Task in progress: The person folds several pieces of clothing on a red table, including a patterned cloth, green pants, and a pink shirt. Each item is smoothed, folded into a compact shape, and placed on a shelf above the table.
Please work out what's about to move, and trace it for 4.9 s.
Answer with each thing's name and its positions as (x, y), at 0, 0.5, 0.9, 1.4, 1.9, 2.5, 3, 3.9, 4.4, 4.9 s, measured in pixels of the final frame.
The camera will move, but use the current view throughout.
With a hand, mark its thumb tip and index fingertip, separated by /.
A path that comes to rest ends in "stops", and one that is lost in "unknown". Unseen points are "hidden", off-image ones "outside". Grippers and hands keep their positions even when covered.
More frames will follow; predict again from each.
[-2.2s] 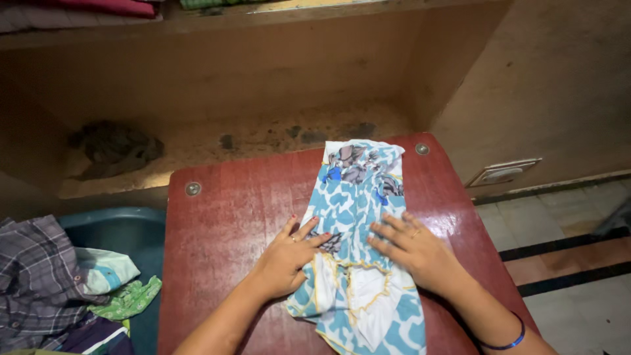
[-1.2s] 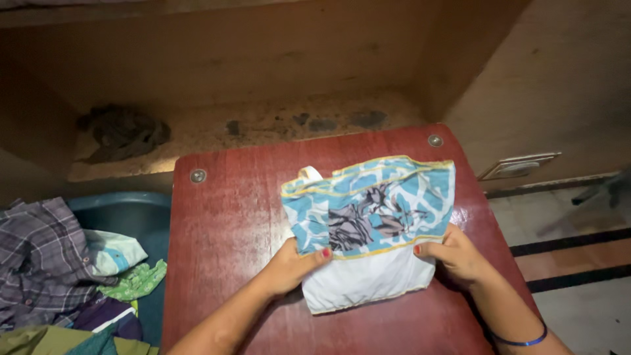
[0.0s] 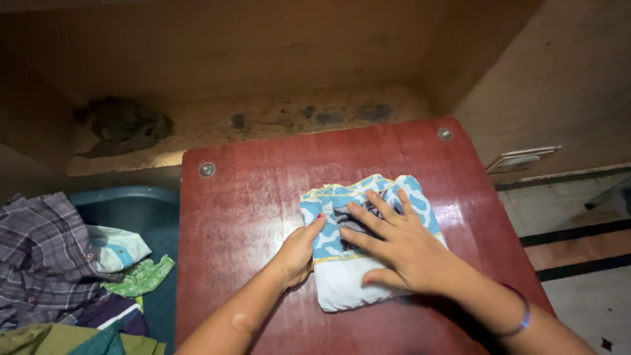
blue and white patterned garment: (371, 243) (371, 242) (375, 240) (379, 242) (372, 239) (374, 238) (377, 237) (393, 236) (382, 238) (387, 246)
left hand: (321, 218)/(340, 221) (330, 213)/(330, 204) (364, 203)/(356, 198) (356, 185)/(344, 192) (407, 237)/(397, 211) (389, 225)/(370, 177) (386, 231)/(371, 184) (359, 195)/(352, 187) (362, 196)/(346, 193) (373, 218)/(354, 200)
right hand: (364, 280)/(346, 233) (348, 268)/(337, 221) (358, 251)/(355, 238) (358, 254)/(348, 221) (356, 245)/(345, 207) (368, 218)/(374, 176) (394, 207)/(414, 174) (332, 271)/(352, 208) (411, 270)/(435, 224) (434, 264)/(468, 236)

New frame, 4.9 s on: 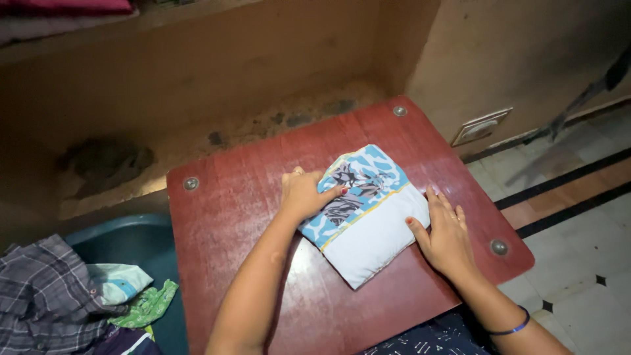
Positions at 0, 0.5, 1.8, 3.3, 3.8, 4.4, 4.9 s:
blue and white patterned garment: (365, 215) (363, 221) (351, 171) outside hidden hidden hidden
left hand: (346, 193)/(328, 183) (344, 199)/(347, 192) (306, 181)/(306, 169) (260, 154)/(287, 157) (256, 153)/(285, 155) (259, 156)/(284, 157) (272, 158)/(280, 159)
right hand: (409, 220)/(432, 189) (411, 225)/(436, 193) (377, 196)/(367, 174) outside unknown

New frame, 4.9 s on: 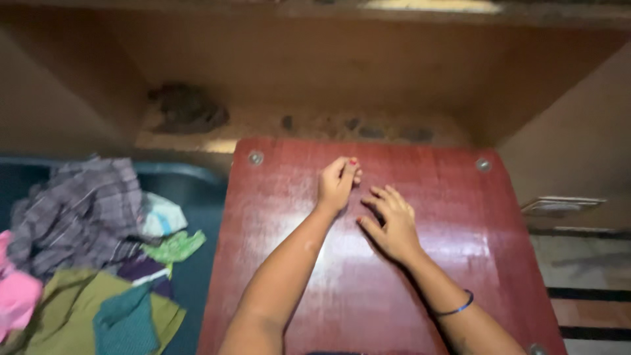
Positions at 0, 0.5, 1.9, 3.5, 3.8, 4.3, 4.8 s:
green printed sleeveless dress: (175, 248) (175, 248) (159, 214) (489, 146) (420, 217) (416, 214) (415, 219)
left hand: (353, 164)/(358, 167) (247, 191)/(248, 187) (163, 206)/(159, 204) (286, 30)/outside (261, 182)/(239, 162) (319, 208)/(308, 203) (301, 214)/(293, 208)
right hand: (363, 222)/(368, 201) (366, 222)/(369, 206) (365, 213)/(369, 199) (586, 188)/(600, 189) (442, 280)/(438, 272) (432, 290)/(426, 280) (441, 296)/(429, 284)

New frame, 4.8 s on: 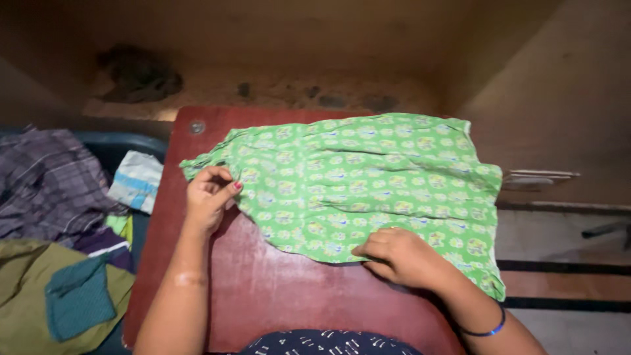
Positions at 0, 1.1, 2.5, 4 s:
green printed sleeveless dress: (355, 189) (348, 187) (331, 185) (323, 201)
left hand: (237, 186)/(228, 180) (248, 213)/(223, 188) (182, 214)/(170, 206) (184, 234)/(190, 225)
right hand: (368, 265)/(357, 253) (372, 265)/(351, 243) (372, 260)/(353, 235) (405, 301)/(383, 283)

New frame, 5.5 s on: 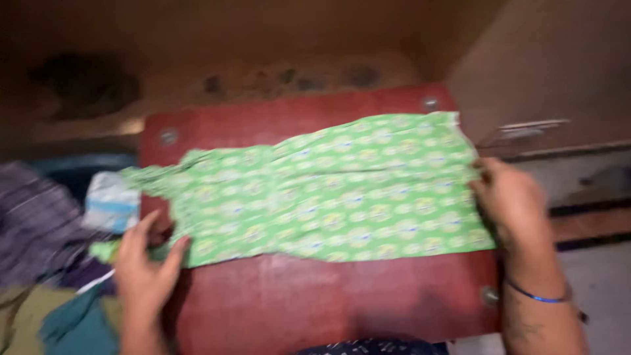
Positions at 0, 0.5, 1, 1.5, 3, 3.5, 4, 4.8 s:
green printed sleeveless dress: (320, 195) (343, 189) (342, 191) (346, 186) (321, 194) (327, 198) (332, 199) (335, 199)
left hand: (186, 241)/(160, 216) (205, 238)/(192, 228) (302, 274)/(292, 227) (291, 269)/(277, 219) (278, 194)/(261, 154) (259, 177)/(251, 160) (220, 177)/(209, 156) (218, 175)/(207, 168)
right hand: (472, 183)/(478, 162) (419, 188)/(421, 177) (409, 194)/(409, 178) (403, 192)/(403, 156) (432, 136)/(450, 115) (446, 132)/(448, 111) (452, 135)/(455, 129) (474, 127)/(475, 113)

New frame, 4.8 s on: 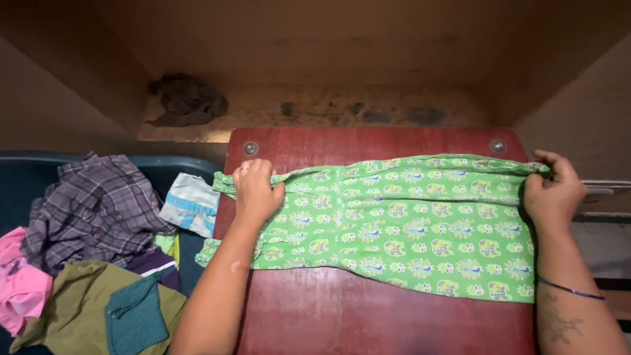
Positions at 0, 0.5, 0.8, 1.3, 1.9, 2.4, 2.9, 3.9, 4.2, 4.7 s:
green printed sleeveless dress: (385, 222) (388, 222) (388, 228) (396, 223) (400, 219) (381, 216) (369, 215) stops
left hand: (279, 182)/(272, 174) (275, 180)/(268, 171) (265, 203)/(268, 194) (264, 210)/(269, 202) (394, 235)/(392, 200) (373, 231)/(376, 192) (346, 220)/(348, 195) stops
right hand: (535, 171)/(537, 157) (557, 186)/(545, 170) (551, 194)/(547, 186) (570, 226)/(556, 217) (432, 230)/(437, 193) (497, 204)/(510, 184) (502, 208)/(492, 193) (510, 202)/(510, 198) stops

